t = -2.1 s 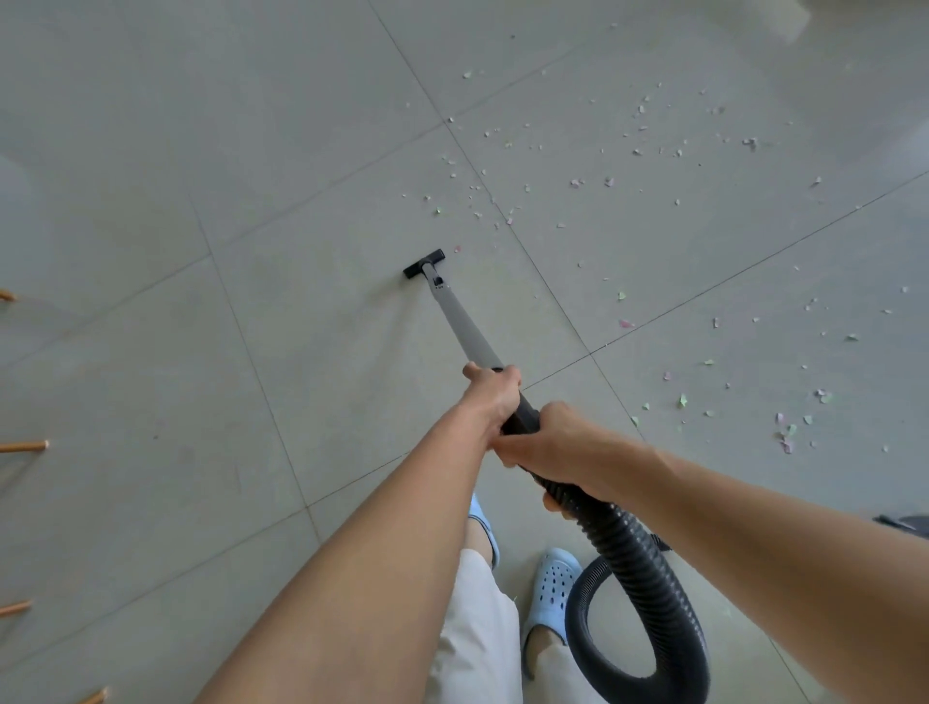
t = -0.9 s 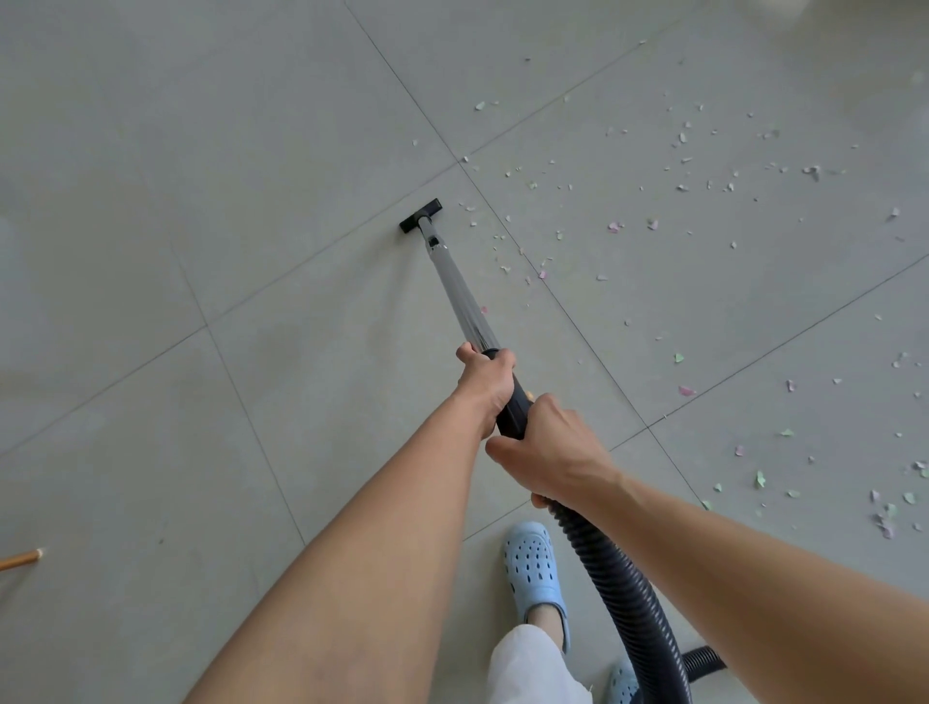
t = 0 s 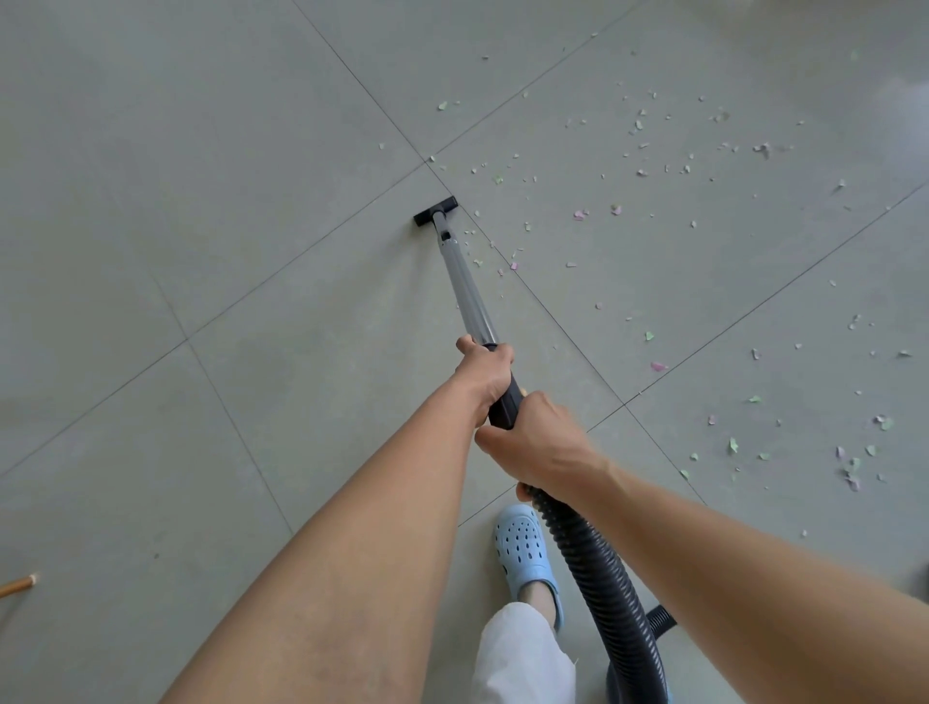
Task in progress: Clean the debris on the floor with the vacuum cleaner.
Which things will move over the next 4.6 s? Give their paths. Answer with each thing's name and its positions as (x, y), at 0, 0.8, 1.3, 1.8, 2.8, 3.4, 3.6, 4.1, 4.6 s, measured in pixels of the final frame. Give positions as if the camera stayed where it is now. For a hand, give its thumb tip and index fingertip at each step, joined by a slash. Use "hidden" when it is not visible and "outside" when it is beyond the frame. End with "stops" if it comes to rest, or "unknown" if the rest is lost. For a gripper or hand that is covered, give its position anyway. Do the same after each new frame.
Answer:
vacuum wand with nozzle and hose: (476, 316) (577, 445) (622, 530) (574, 533) (548, 443) (440, 253) (417, 201) (412, 153) (481, 200)
left hand: (503, 356)/(486, 352) (597, 474)/(573, 463) (641, 557)/(602, 528) (594, 552)/(549, 513) (574, 469)/(539, 454) (471, 293)/(458, 294) (447, 240)/(435, 243) (441, 192)/(429, 200) (505, 241)/(491, 242)
right hand: (490, 434)/(510, 434) (604, 588)/(619, 595) (650, 692)/outside outside (578, 578)/(600, 589) (470, 351)/(489, 345) (445, 286)/(461, 280) (436, 228)/(448, 226) (503, 290)/(521, 289)

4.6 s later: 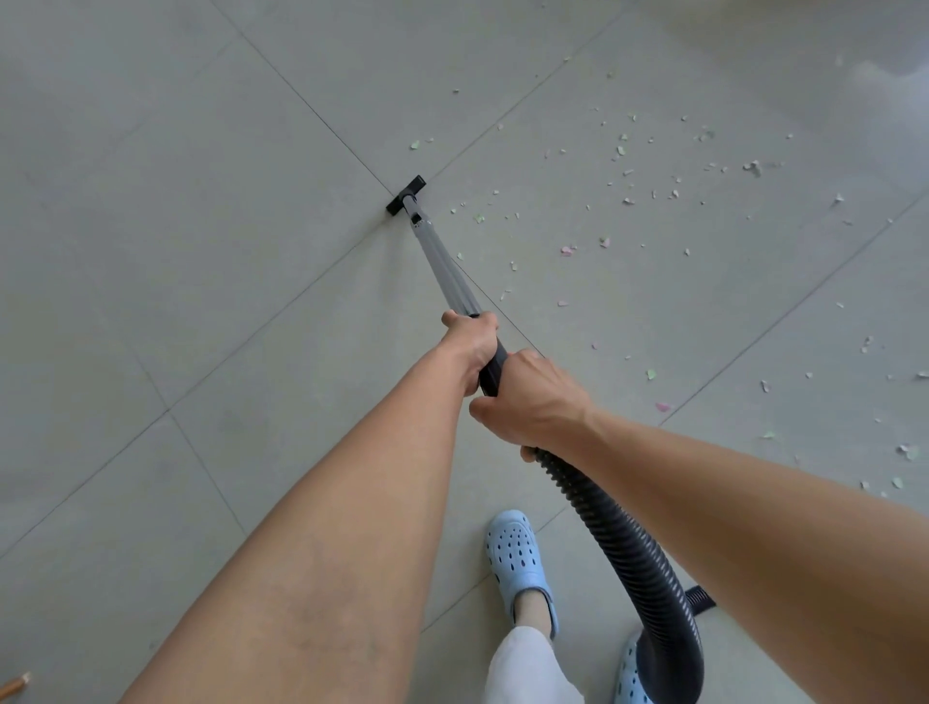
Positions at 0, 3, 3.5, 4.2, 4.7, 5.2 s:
vacuum wand with nozzle and hose: (456, 290) (529, 468) (585, 501) (752, 666) outside outside
left hand: (487, 325)/(472, 324) (547, 491)/(517, 459) (605, 518)/(573, 497) (758, 671)/(708, 633) outside outside
right hand: (488, 397)/(508, 397) (540, 623)/(557, 638) (608, 664)/(626, 671) outside outside outside

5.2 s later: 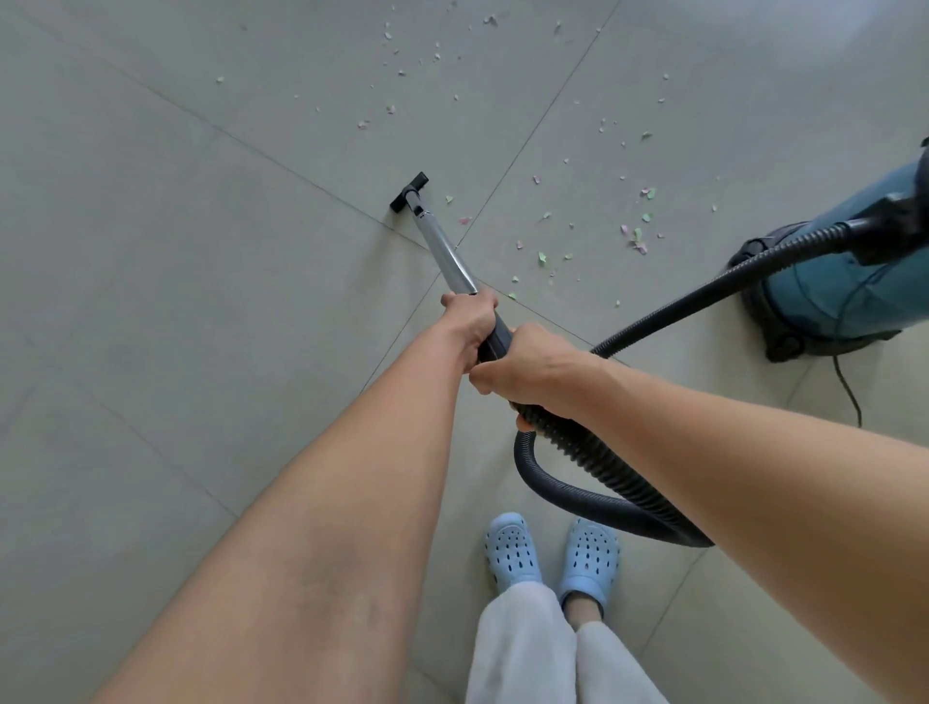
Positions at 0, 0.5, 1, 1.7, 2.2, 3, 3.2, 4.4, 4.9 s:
vacuum wand with nozzle and hose: (457, 276) (503, 321) (554, 432) (463, 437) (385, 321) (599, 474) (636, 520) (665, 477) (618, 359)
left hand: (487, 301)/(470, 303) (532, 358)/(512, 352) (578, 463)/(556, 458) (495, 464)/(478, 459) (419, 348)/(403, 345) (626, 509)/(596, 493) (655, 537)/(626, 524) (679, 522)/(657, 509) (633, 406)/(612, 399)
right hand: (486, 380)/(499, 378) (523, 450)/(534, 445) (582, 593)/(589, 582) (499, 588)/(511, 577) (412, 427)/(423, 426) (646, 652)/(655, 634) (677, 698)/(686, 689) (702, 666)/(709, 649) (625, 502)/(639, 499)

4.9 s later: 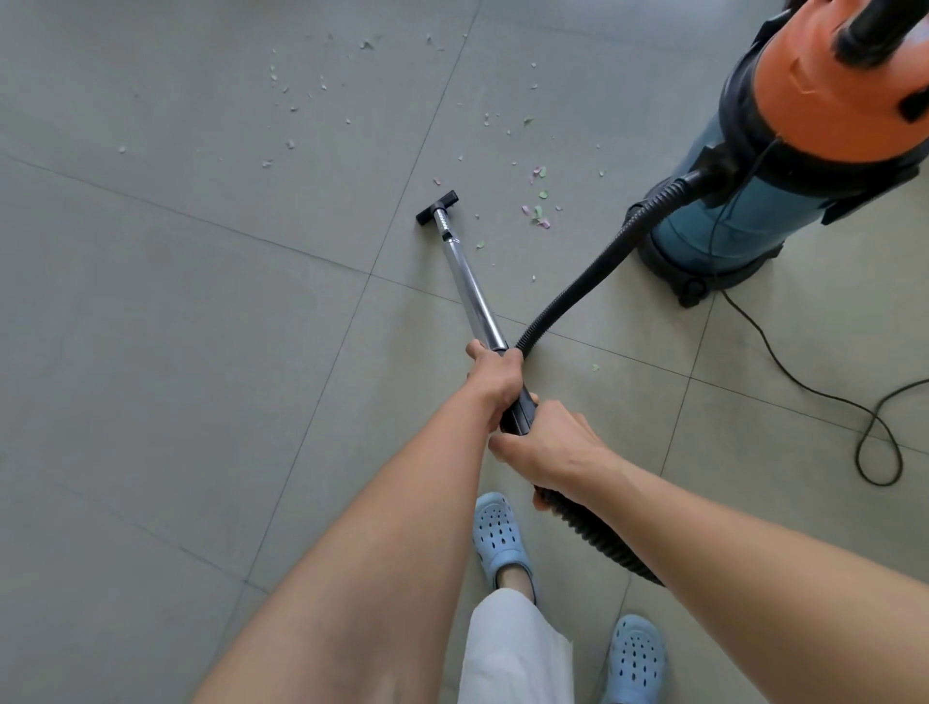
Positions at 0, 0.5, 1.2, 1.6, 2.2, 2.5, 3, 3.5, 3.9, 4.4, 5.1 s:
vacuum wand with nozzle and hose: (480, 318) (449, 242) (519, 345) (566, 438) (615, 522) (621, 546) (705, 612) outside outside outside outside
left hand: (510, 358)/(494, 356) (471, 278)/(458, 280) (537, 382)/(521, 380) (583, 474)/(565, 467) (630, 558)/(610, 546) (628, 581)/(606, 565) (708, 642)/(679, 620) outside outside outside outside
right hand: (500, 440)/(520, 436) (448, 340)/(462, 352) (521, 471)/(540, 478) (572, 592)/(596, 598) (627, 701)/(641, 685) outside outside outside outside outside outside

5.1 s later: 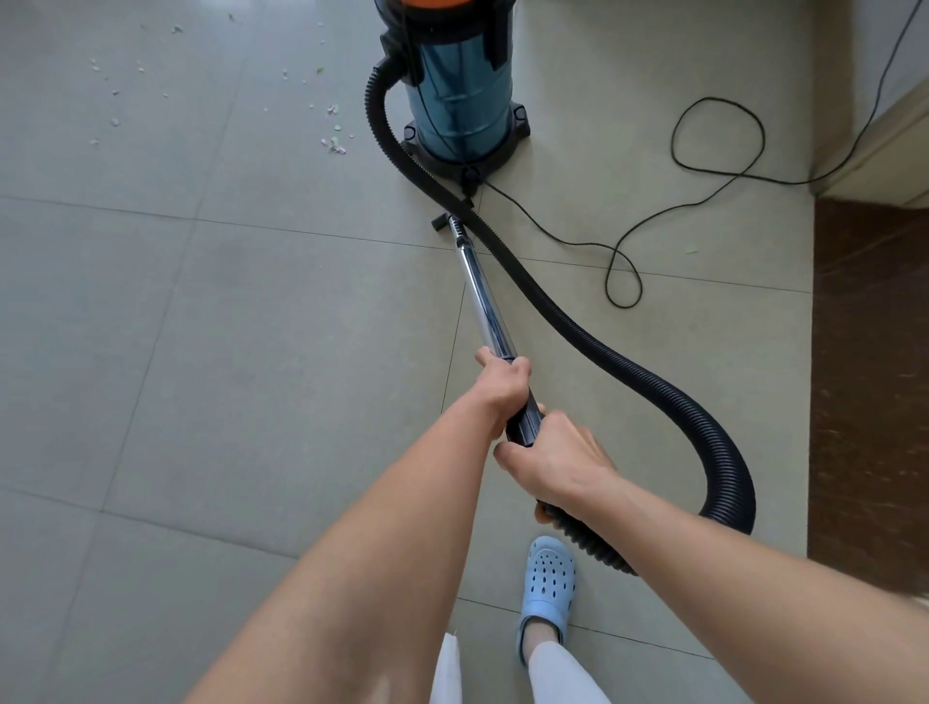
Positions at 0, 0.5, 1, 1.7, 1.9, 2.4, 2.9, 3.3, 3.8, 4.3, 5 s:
vacuum wand with nozzle and hose: (492, 327) (474, 365) (390, 355) (252, 202) (229, 209) (247, 303) (265, 375) (287, 372) (248, 224) (250, 177) (262, 108)
left hand: (517, 368)/(507, 366) (504, 405)/(494, 404) (429, 397)/(416, 397) (286, 242)/(283, 249) (264, 245)/(259, 254) (299, 332)/(277, 333) (310, 396)/(303, 399) (340, 413)/(329, 414) (292, 258)/(282, 264) (280, 215)/(275, 217) (287, 149)/(283, 156)
right hand: (509, 448)/(529, 442) (504, 506)/(515, 496) (418, 483)/(439, 472) (244, 291)/(267, 295) (218, 297)/(239, 303) (250, 413)/(269, 416) (273, 493)/(305, 495) (302, 507)/(320, 502) (226, 320)/(246, 322) (230, 260)/(262, 263) (242, 177)/(272, 189)

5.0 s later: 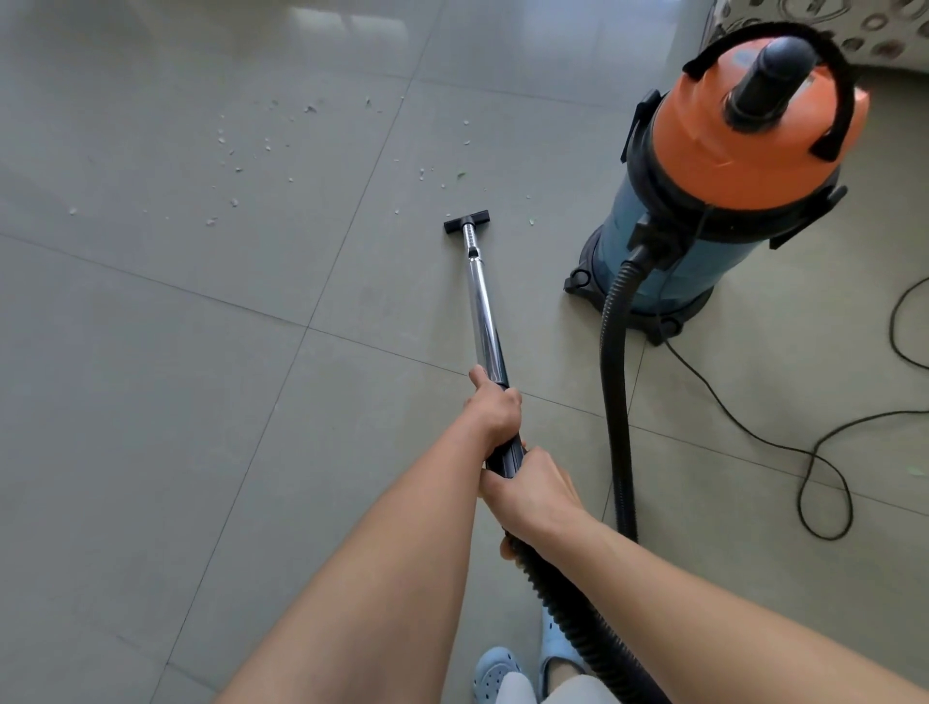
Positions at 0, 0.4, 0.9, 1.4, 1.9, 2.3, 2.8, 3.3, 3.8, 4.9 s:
vacuum wand with nozzle and hose: (489, 348) (490, 289) (462, 192) (451, 101) (468, 119) (497, 212) (511, 337) (483, 357) (395, 295) (345, 132)
left hand: (507, 394)/(489, 387) (506, 332)/(493, 328) (482, 231)/(460, 226) (474, 141)/(463, 141) (498, 158)/(483, 166) (518, 251)/(503, 254) (526, 384)/(513, 370) (501, 407)/(490, 399) (425, 341)/(418, 340) (377, 176)/(372, 184)
right hand: (478, 479)/(502, 479) (481, 400)/(505, 403) (444, 276)/(467, 286) (437, 164)/(451, 170) (454, 188)/(469, 200) (468, 296)/(484, 309) (465, 461)/(494, 463) (441, 503)/(468, 505) (382, 415)/(404, 410) (326, 197)/(350, 204)

